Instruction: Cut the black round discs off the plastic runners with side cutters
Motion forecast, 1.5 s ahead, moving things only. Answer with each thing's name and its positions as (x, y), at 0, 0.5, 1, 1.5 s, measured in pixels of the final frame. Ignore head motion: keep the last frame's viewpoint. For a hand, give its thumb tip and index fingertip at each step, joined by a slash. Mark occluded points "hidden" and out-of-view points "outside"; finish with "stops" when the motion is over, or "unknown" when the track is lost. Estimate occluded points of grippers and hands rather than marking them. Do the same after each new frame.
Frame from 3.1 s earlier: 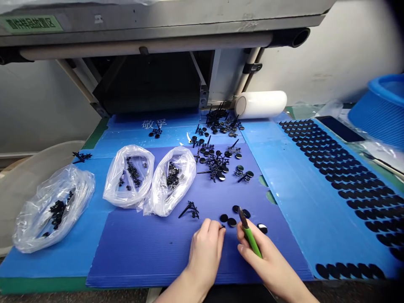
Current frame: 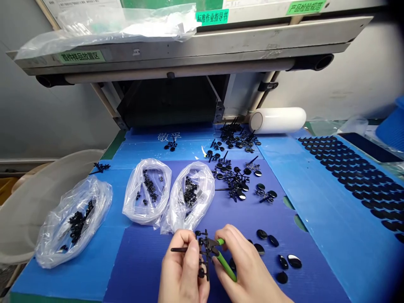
green-handled side cutters: (221, 256) (217, 249) (215, 245) (211, 241)
black plastic runner with small parts: (201, 252) (196, 246) (193, 243) (192, 243)
left hand: (197, 234)/(199, 255) (192, 228)/(192, 248) (188, 224)/(189, 246) (187, 222)/(189, 242)
right hand: (223, 261)/(216, 249) (221, 255)/(212, 243) (218, 248)/(218, 252) (221, 253)/(207, 235)

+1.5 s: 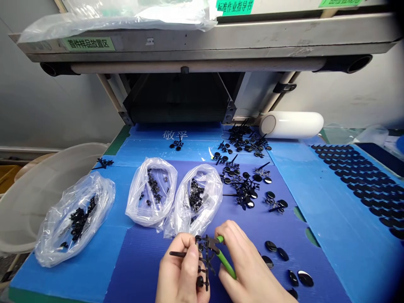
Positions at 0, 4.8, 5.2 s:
green-handled side cutters: (221, 254) (269, 234) (259, 232)
right hand: (231, 268)/(217, 248) (256, 250)/(251, 245) (250, 236)/(244, 244)

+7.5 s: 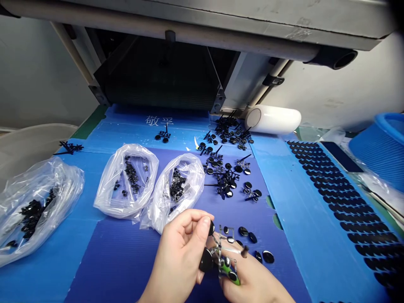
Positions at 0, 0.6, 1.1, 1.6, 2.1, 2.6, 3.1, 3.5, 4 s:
green-handled side cutters: (228, 270) (221, 265) (214, 248) (199, 259) (169, 284) (193, 277) (150, 274) (204, 283) (231, 290)
black branched plastic runner: (224, 247) (225, 239) (214, 230) (195, 241) (146, 246) (146, 246) (157, 269) (170, 294) outside
black round disc: (206, 260) (203, 262) (192, 260) (172, 291) outside (129, 256) (233, 232) (231, 239) (225, 253)
black round disc: (210, 228) (207, 227) (194, 226) (177, 244) (142, 282) (140, 215) (200, 213) (232, 212) (232, 212)
left hand: (210, 216)/(211, 221) (205, 216)/(206, 222) (190, 218)/(194, 226) (169, 238)/(177, 249) (135, 278)/(141, 285) (133, 226)/(139, 222) (248, 223)/(243, 223) (242, 228)/(237, 228) (167, 264)/(177, 278)
right hand: (231, 279)/(205, 265) (225, 272)/(209, 259) (216, 253)/(207, 243) (202, 265)/(195, 258) (189, 297)/(172, 290) (184, 276)/(185, 283) (148, 274)/(148, 267) (185, 287)/(184, 286) (205, 301)/outside

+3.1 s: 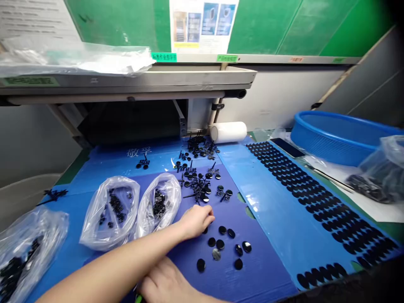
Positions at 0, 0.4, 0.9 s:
green-handled side cutters: (139, 298) (181, 278) (188, 263)
black branched plastic runner: (137, 274) (146, 287) outside
black round disc: (205, 229) (197, 232) (184, 239)
black round disc: (177, 221) (207, 214) (207, 214)
left hand: (215, 218)/(212, 220) (205, 221)/(204, 223) (145, 266)/(155, 279)
right hand: (136, 298)/(137, 291) (164, 287)/(163, 285) (171, 280)/(176, 280)

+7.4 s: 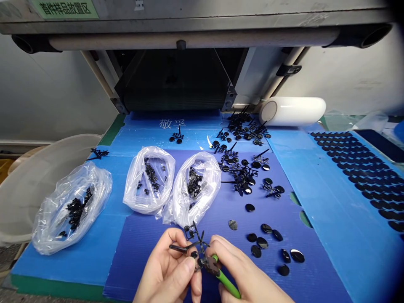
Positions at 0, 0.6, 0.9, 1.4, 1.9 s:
black branched plastic runner: (196, 244) (197, 243) (199, 244) (203, 247) (204, 247)
left hand: (195, 253)/(188, 253) (195, 253)/(189, 252) (196, 253)/(188, 252) (204, 260)/(191, 255) (204, 258)/(194, 254)
right hand: (236, 295)/(211, 275) (237, 293)/(217, 276) (236, 289)/(222, 278) (238, 290)/(213, 266) (241, 291)/(217, 268)

